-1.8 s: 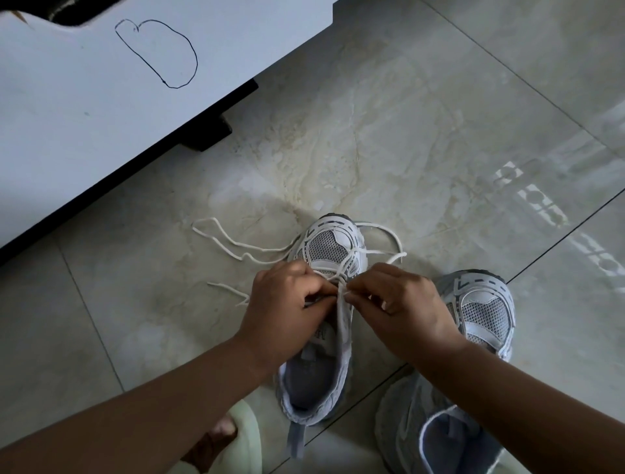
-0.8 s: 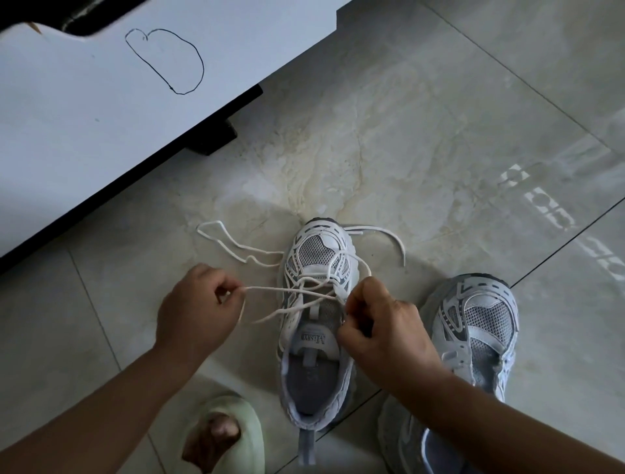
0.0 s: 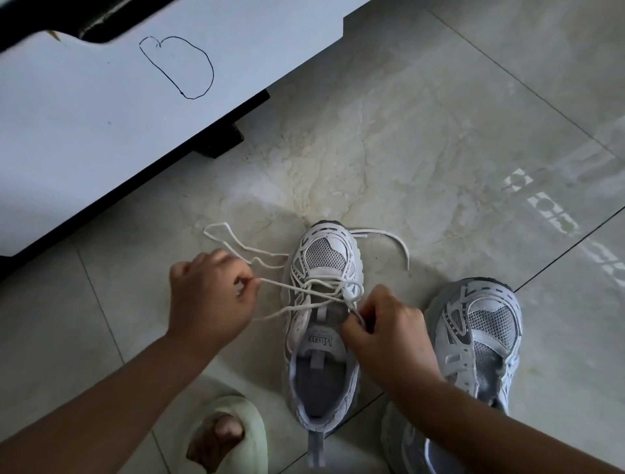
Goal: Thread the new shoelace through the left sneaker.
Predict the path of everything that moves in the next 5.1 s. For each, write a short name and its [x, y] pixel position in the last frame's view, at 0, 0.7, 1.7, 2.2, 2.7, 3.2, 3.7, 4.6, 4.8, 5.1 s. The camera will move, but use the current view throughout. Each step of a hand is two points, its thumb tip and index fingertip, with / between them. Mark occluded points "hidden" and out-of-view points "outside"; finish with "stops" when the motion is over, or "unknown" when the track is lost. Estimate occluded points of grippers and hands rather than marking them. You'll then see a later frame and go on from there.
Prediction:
white and grey left sneaker: [324, 324] [323, 325] [339, 330] stops
white shoelace: [314, 291] [315, 291] [338, 289] [332, 280] [319, 280] [319, 279] [330, 289] stops
left hand: [260, 282]/[250, 290] [294, 287]/[286, 293] [331, 288]/[331, 287] [284, 298]/[306, 298] [313, 290]/[319, 280] [281, 255]/[284, 255] [326, 292]/[331, 284] [328, 297]/[329, 299] [329, 296]/[323, 293] [332, 304]/[326, 300]
right hand: [347, 309]/[363, 320] [348, 311]/[365, 324] [336, 301]/[335, 283] [369, 260]/[370, 265] [308, 312]/[308, 300] [329, 282]/[333, 295] [332, 293]/[337, 297] [324, 304]/[323, 296] [325, 303]/[324, 297] [325, 305]/[328, 304]

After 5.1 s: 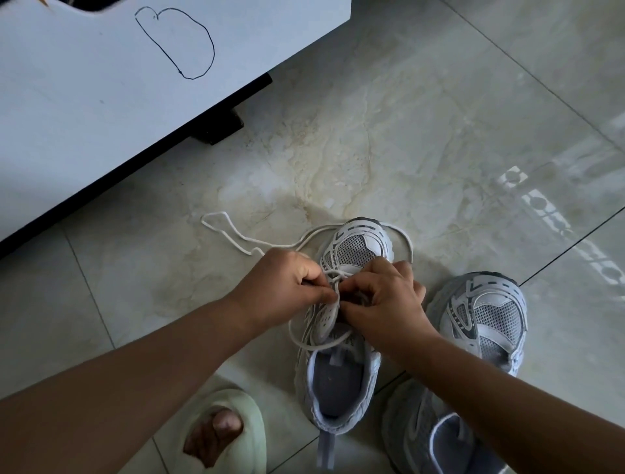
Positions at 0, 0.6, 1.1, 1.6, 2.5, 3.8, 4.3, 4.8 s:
white and grey left sneaker: [344, 326] [349, 323] [353, 323] [339, 300] [338, 299] [341, 302] [346, 301] [350, 299]
white shoelace: [336, 281] [345, 287] [344, 283] [339, 263] [340, 263] [355, 271] stops
left hand: [336, 297]/[330, 293] [338, 308]/[329, 298] [336, 295]/[324, 294] [321, 282]/[308, 276] [320, 271]/[308, 272] [331, 285]/[322, 270] [337, 293]/[330, 293] [361, 306]/[347, 302]
right hand: [328, 299]/[332, 298] [362, 291]/[367, 292] [364, 295]/[374, 299] [373, 285]/[381, 267] [357, 269]/[357, 257] [418, 283]/[392, 285] [391, 305]/[403, 308] [395, 285]/[385, 273]

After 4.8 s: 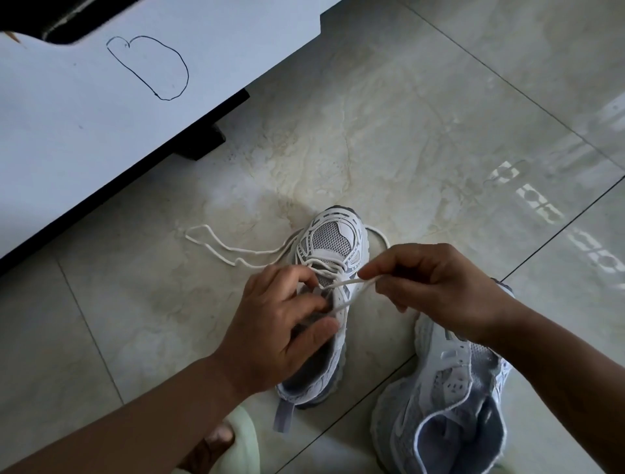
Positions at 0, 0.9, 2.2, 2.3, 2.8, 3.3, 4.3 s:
white and grey left sneaker: [327, 305] [327, 307] [320, 306] [320, 306] [319, 306] [326, 314] [328, 318]
white shoelace: [334, 280] [330, 277] [325, 284] [327, 281] [314, 285] [316, 290] [332, 289]
left hand: [337, 311]/[328, 308] [330, 301]/[329, 302] [278, 287]/[271, 277] [309, 297]/[307, 267] [280, 276]/[272, 282] [265, 272]/[256, 279] [319, 280]/[318, 285]
right hand: [369, 289]/[359, 278] [355, 299]/[351, 298] [327, 317]/[347, 287] [328, 317]/[354, 303] [339, 314]/[360, 331] [349, 325]/[366, 343] [348, 328]/[342, 320]

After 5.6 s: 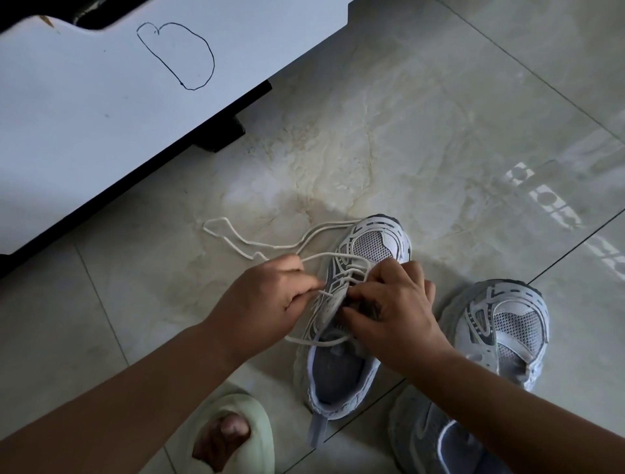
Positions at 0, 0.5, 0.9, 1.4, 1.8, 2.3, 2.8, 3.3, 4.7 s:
white and grey left sneaker: [347, 316] [348, 317] [350, 316] [358, 316] [359, 314] [334, 298] [342, 300] [342, 301] [333, 300]
white shoelace: [341, 277] [345, 276] [347, 275] [353, 278] [359, 285] [339, 277] [344, 275] [338, 271] [325, 288]
left hand: [320, 289]/[324, 289] [318, 297]/[316, 309] [343, 304]/[341, 304] [352, 307]/[333, 302] [338, 299]/[323, 302] [302, 281]/[291, 285] [341, 301]/[329, 297] [356, 309]/[344, 310] [268, 302]/[269, 295]
right hand: [337, 309]/[341, 298] [330, 306]/[335, 296] [341, 301]/[343, 303] [372, 321]/[386, 325] [387, 296]/[387, 298] [449, 314]/[445, 317] [392, 297]/[373, 288] [364, 309]/[357, 307] [337, 315]/[354, 304]

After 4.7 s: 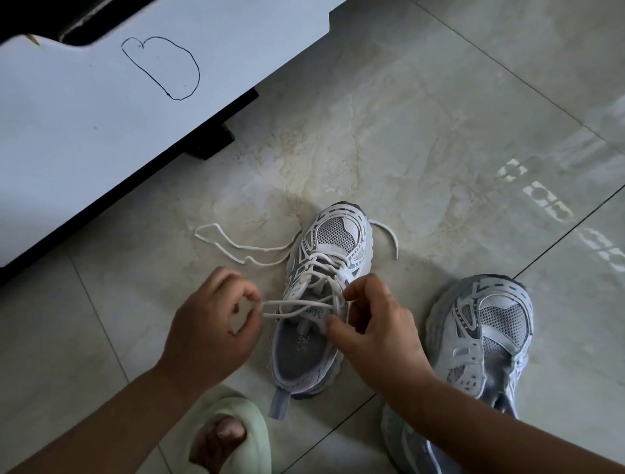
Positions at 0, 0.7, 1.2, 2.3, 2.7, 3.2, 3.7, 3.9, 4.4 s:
white and grey left sneaker: [321, 300] [324, 303] [334, 306] [336, 312] [336, 313] [335, 312] [334, 313] [335, 313] [341, 311]
white shoelace: [313, 288] [321, 288] [333, 287] [325, 292] [325, 288] stops
left hand: [257, 304]/[259, 297] [306, 304]/[302, 309] [325, 301]/[314, 306] [304, 316]/[263, 325] [306, 318]/[314, 315] [285, 293]/[302, 289] [307, 307]/[308, 313] [317, 310]/[319, 305] [329, 324]/[312, 301]
right hand: [326, 315]/[342, 303] [329, 314]/[338, 296] [337, 316]/[347, 294] [329, 314]/[336, 324] [326, 316]/[330, 316] [326, 320]/[327, 314] [321, 318]/[323, 312] [322, 320]/[324, 318] [353, 323]/[362, 332]

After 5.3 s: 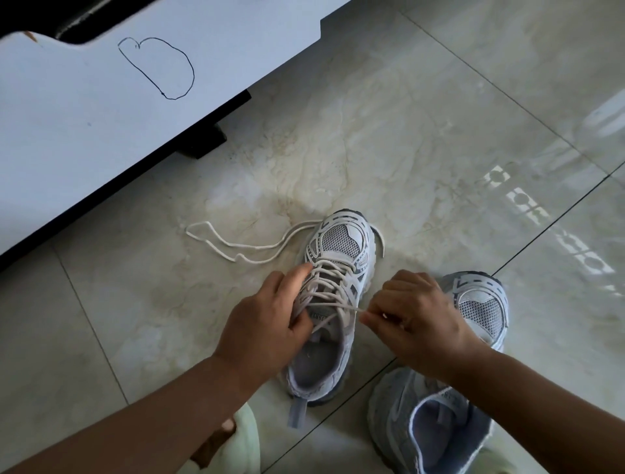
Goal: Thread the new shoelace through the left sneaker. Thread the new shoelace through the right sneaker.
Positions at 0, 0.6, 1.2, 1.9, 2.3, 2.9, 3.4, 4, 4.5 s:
white and grey left sneaker: [329, 305] [324, 318] [293, 337] stops
white shoelace: [330, 291] [329, 298] [287, 320] stops
white shoelace: [260, 248] [260, 248] [260, 248] [342, 228] [358, 235] outside hidden hidden outside
left hand: [306, 312]/[310, 266] [302, 326]/[311, 297] [351, 291]/[355, 278] [325, 226]/[333, 217] [353, 224]/[346, 224] outside unknown
right hand: [359, 312]/[380, 324] [372, 269]/[372, 271] [382, 263]/[380, 262] [402, 276]/[398, 277] [417, 271]/[411, 275] outside/[582, 185] unknown

